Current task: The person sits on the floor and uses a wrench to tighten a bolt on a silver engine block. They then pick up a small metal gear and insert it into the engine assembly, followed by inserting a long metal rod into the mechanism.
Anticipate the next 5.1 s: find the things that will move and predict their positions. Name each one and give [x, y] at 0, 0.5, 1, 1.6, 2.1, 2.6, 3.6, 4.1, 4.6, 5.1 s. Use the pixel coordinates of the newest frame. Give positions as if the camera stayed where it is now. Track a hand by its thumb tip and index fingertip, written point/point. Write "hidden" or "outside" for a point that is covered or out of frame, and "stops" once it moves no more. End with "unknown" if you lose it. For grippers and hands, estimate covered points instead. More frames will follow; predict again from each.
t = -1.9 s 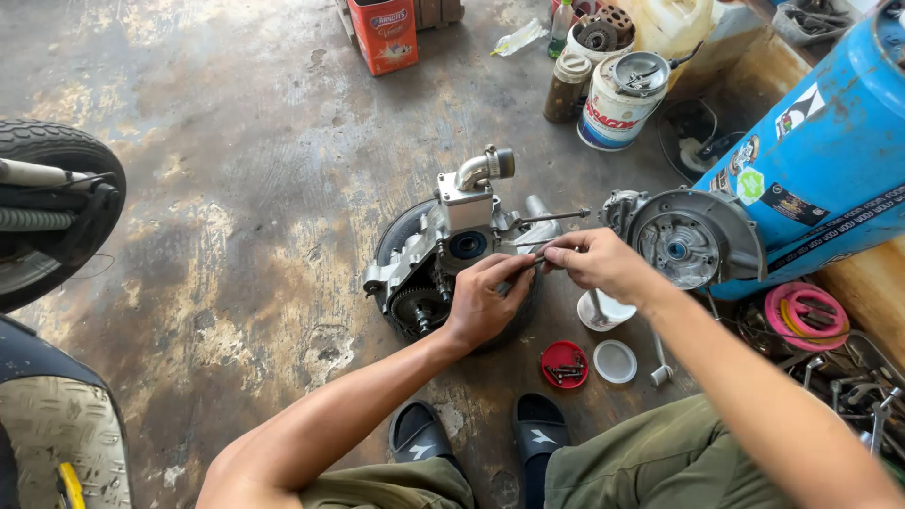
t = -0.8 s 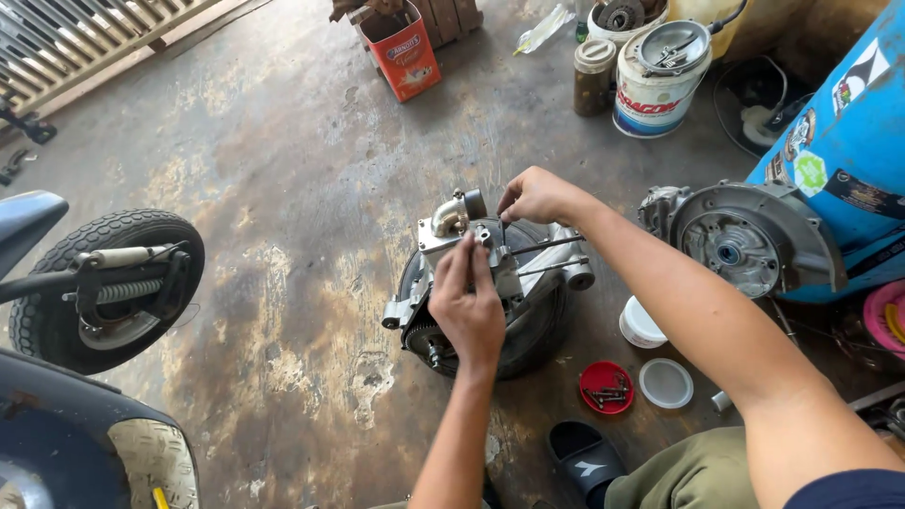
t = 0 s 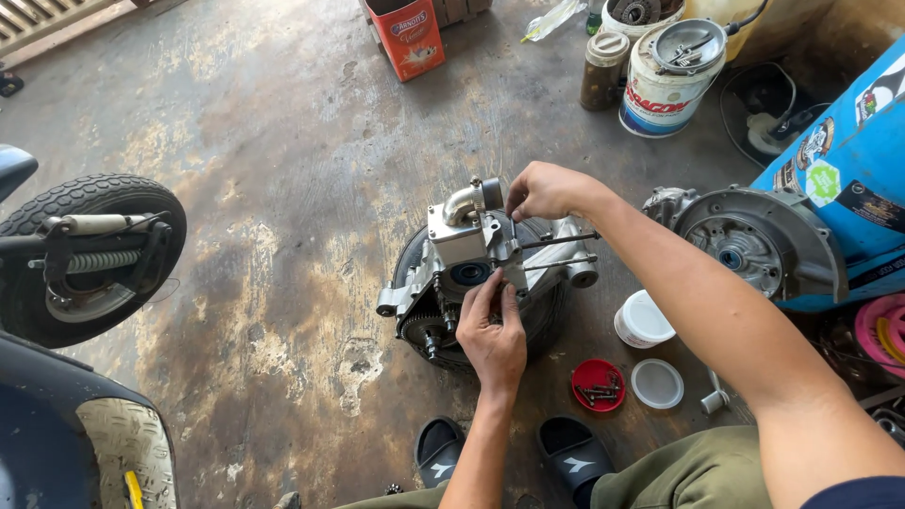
dark steel bolt: [513, 228] [513, 241] [521, 256] [523, 253] hidden hidden hidden hidden hidden hidden
left hand: [504, 288]/[498, 268] [512, 287]/[505, 277] [522, 273]/[514, 266] [530, 263]/[521, 258] [523, 264]/[512, 258] [520, 267]/[510, 258] [522, 265]/[516, 257] stops
right hand: [514, 220]/[506, 216] [521, 230]/[509, 236] [533, 232]/[520, 240] [536, 234]/[523, 240] [526, 255]/[520, 238] [524, 254]/[521, 236] [522, 254]/[522, 237] [524, 241]/[522, 239] [519, 253]/[515, 237] [519, 254]/[515, 236]

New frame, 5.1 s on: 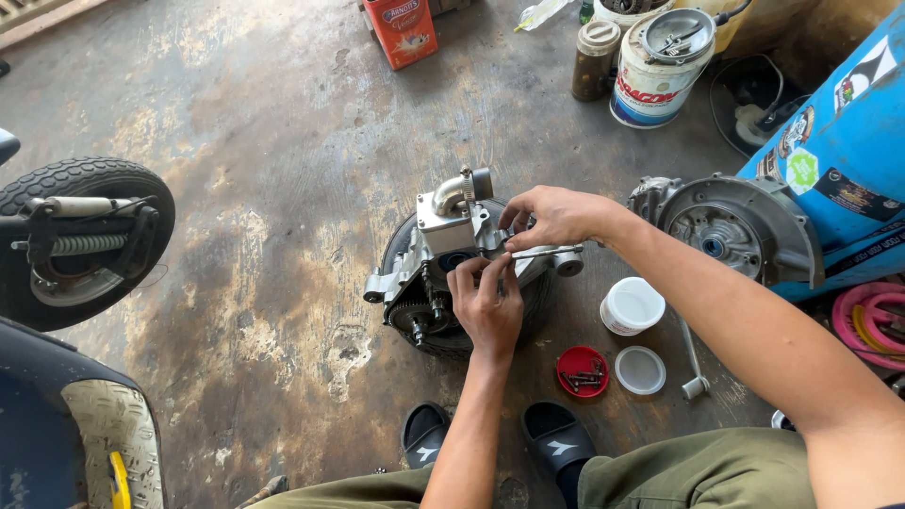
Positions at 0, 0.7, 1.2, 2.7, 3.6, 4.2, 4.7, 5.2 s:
small metal socket wrench: hidden hidden hidden [548, 229] [547, 233] [526, 237] [526, 239] [551, 270]
left hand: [507, 258]/[507, 259] [519, 260]/[503, 252] [512, 261]/[515, 252] [542, 268]/[528, 279] [495, 247]/[517, 195] [488, 225]/[510, 196] [490, 223]/[508, 209] [488, 220]/[509, 204]
right hand: [511, 249]/[507, 231] [509, 248]/[506, 233] [512, 231]/[507, 232] [552, 214]/[556, 186] [548, 243]/[537, 220] [534, 238]/[534, 235] [532, 247]/[523, 228] [554, 274]/[535, 256]

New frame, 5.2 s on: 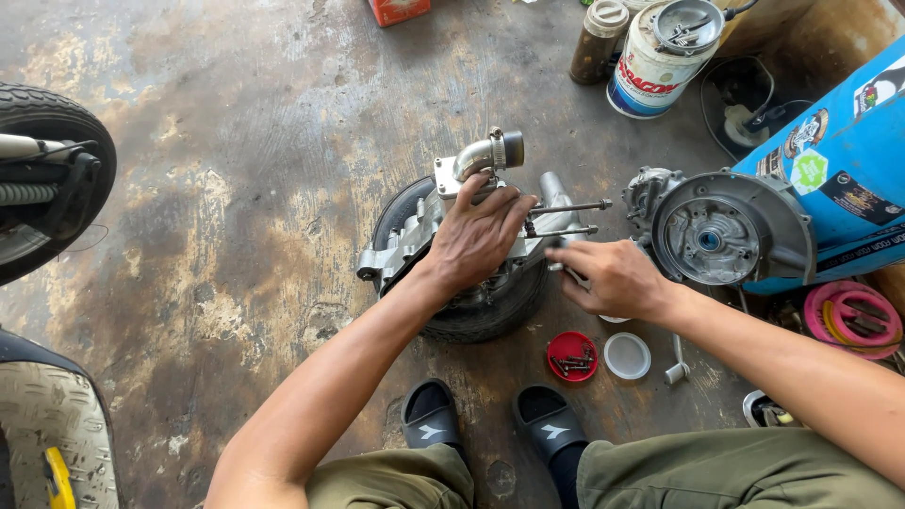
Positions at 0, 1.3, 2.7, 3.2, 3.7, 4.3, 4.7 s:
small metal socket wrench: [563, 269] [562, 260] [561, 245] [536, 234] [554, 231] [538, 230] [533, 240]
right hand: [565, 273]/[546, 253] [564, 269]/[539, 241] [567, 257]/[558, 247] [532, 245]/[547, 238] [546, 248]/[561, 217] [551, 231]/[553, 230] [542, 248]/[539, 236]

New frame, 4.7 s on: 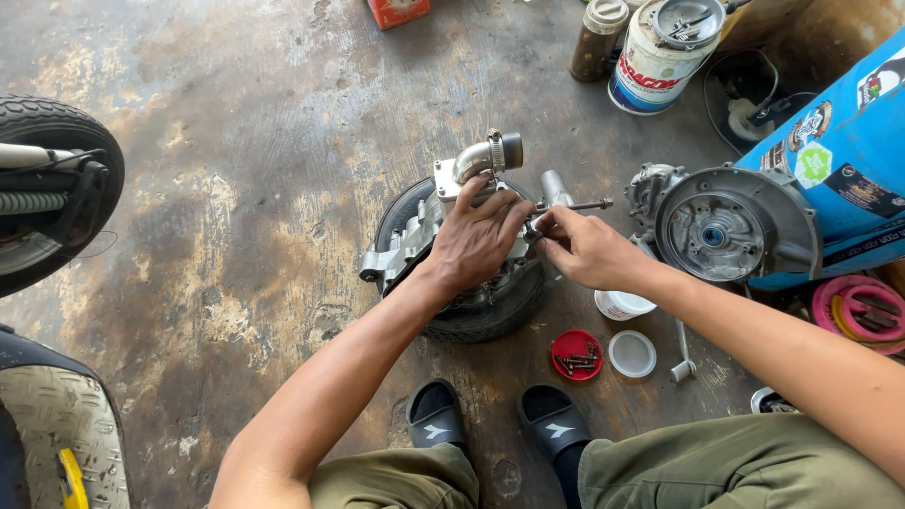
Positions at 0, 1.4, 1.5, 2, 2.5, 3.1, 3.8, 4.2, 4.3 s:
small metal socket wrench: [533, 238] [517, 273] [542, 283] [539, 227] [541, 227] [565, 246] [569, 241] [567, 247] [566, 249]
right hand: [542, 245]/[539, 233] [531, 253]/[528, 252] [546, 262]/[540, 262] [549, 226]/[561, 226] [548, 241]/[556, 233] [566, 250]/[534, 209] [570, 253]/[551, 231] [568, 252]/[534, 217] [566, 257]/[538, 226]

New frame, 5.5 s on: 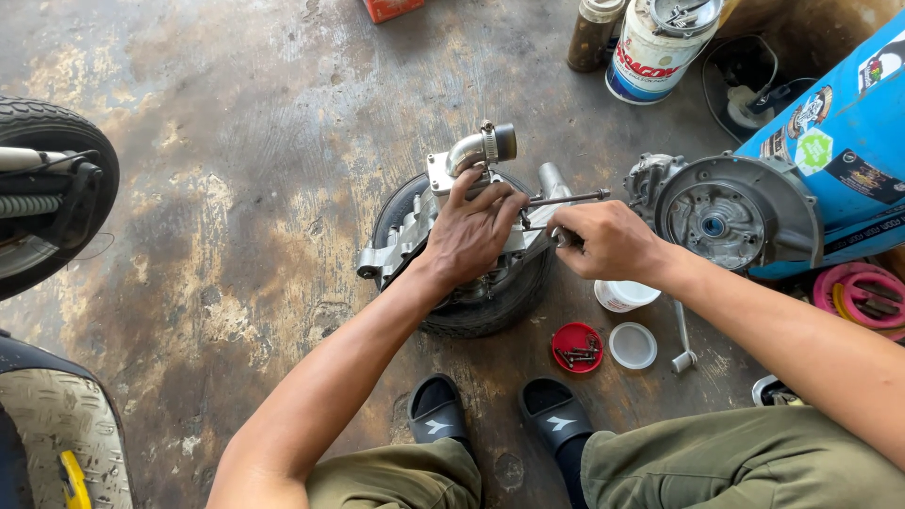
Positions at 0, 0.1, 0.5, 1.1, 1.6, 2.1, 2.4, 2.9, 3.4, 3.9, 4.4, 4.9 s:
small metal socket wrench: [561, 236] [564, 234] [569, 225] [574, 219] [571, 236] [644, 308] [587, 345] [571, 348] [582, 295] [516, 276] [447, 283] [444, 337]
dark steel bolt: hidden hidden hidden hidden hidden hidden hidden hidden [566, 322] [486, 303] [406, 306] [392, 371]
left hand: [494, 212]/[520, 198] [494, 213]/[522, 199] [494, 211]/[516, 193] [417, 170]/[436, 156] [395, 190]/[411, 189] [558, 331]/[549, 321] [562, 354]/[556, 342] [533, 349]/[529, 344] [535, 339]/[542, 312] [480, 307]/[493, 288] [393, 318]/[392, 283] [370, 383]/[372, 370]
right hand: [566, 244]/[548, 227] [563, 242]/[534, 212] [570, 236]/[543, 210] [575, 229]/[549, 203] [574, 241]/[549, 214] [648, 326]/[633, 300] [590, 353]/[592, 345] [584, 353]/[589, 349] [566, 311]/[556, 313] [492, 302]/[527, 322] [421, 303]/[430, 313] [411, 367]/[403, 357]

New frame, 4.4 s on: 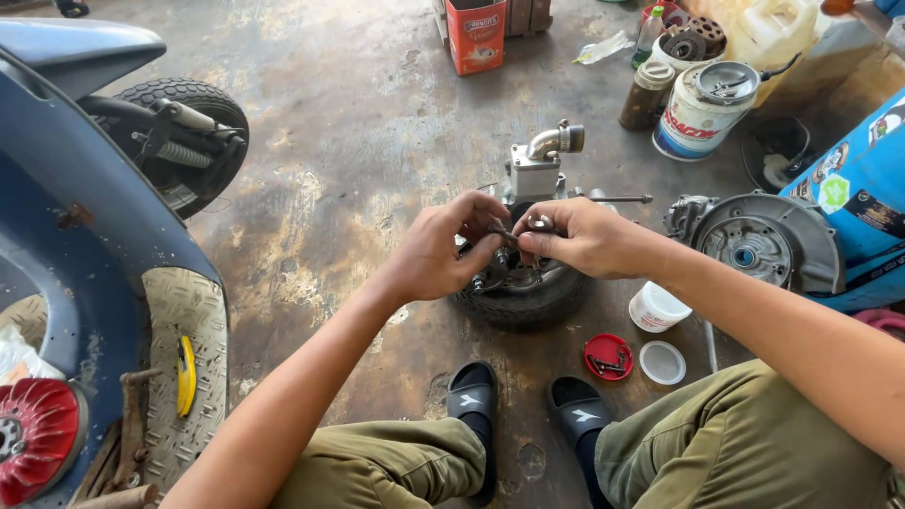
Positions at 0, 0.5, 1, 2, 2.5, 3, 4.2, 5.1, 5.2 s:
silver engine block with attached wheel: [526, 238] [526, 238] [526, 238] [526, 238] [544, 259] [538, 276] [508, 254] stops
small metal socket wrench: [539, 223] [539, 250] [550, 247] [590, 285] hidden hidden [661, 213] [535, 304] [536, 303]
dark steel bolt: [508, 236] [501, 268] [509, 246] hidden hidden hidden hidden [502, 294] [502, 293]
left hand: [498, 243]/[503, 215] [488, 269]/[491, 260] [498, 245]/[504, 239] [426, 300]/[440, 301] [449, 253]/[451, 251] [447, 261]/[445, 260] [423, 203]/[424, 203] [488, 292]/[493, 281] [490, 291]/[494, 281]
right hand: [519, 235]/[521, 247] [513, 269]/[505, 267] [520, 258]/[518, 246] [599, 287]/[590, 294] [633, 283]/[632, 293] [621, 303]/[625, 309] [644, 193]/[635, 203] [515, 297]/[506, 303] [509, 303]/[505, 301]

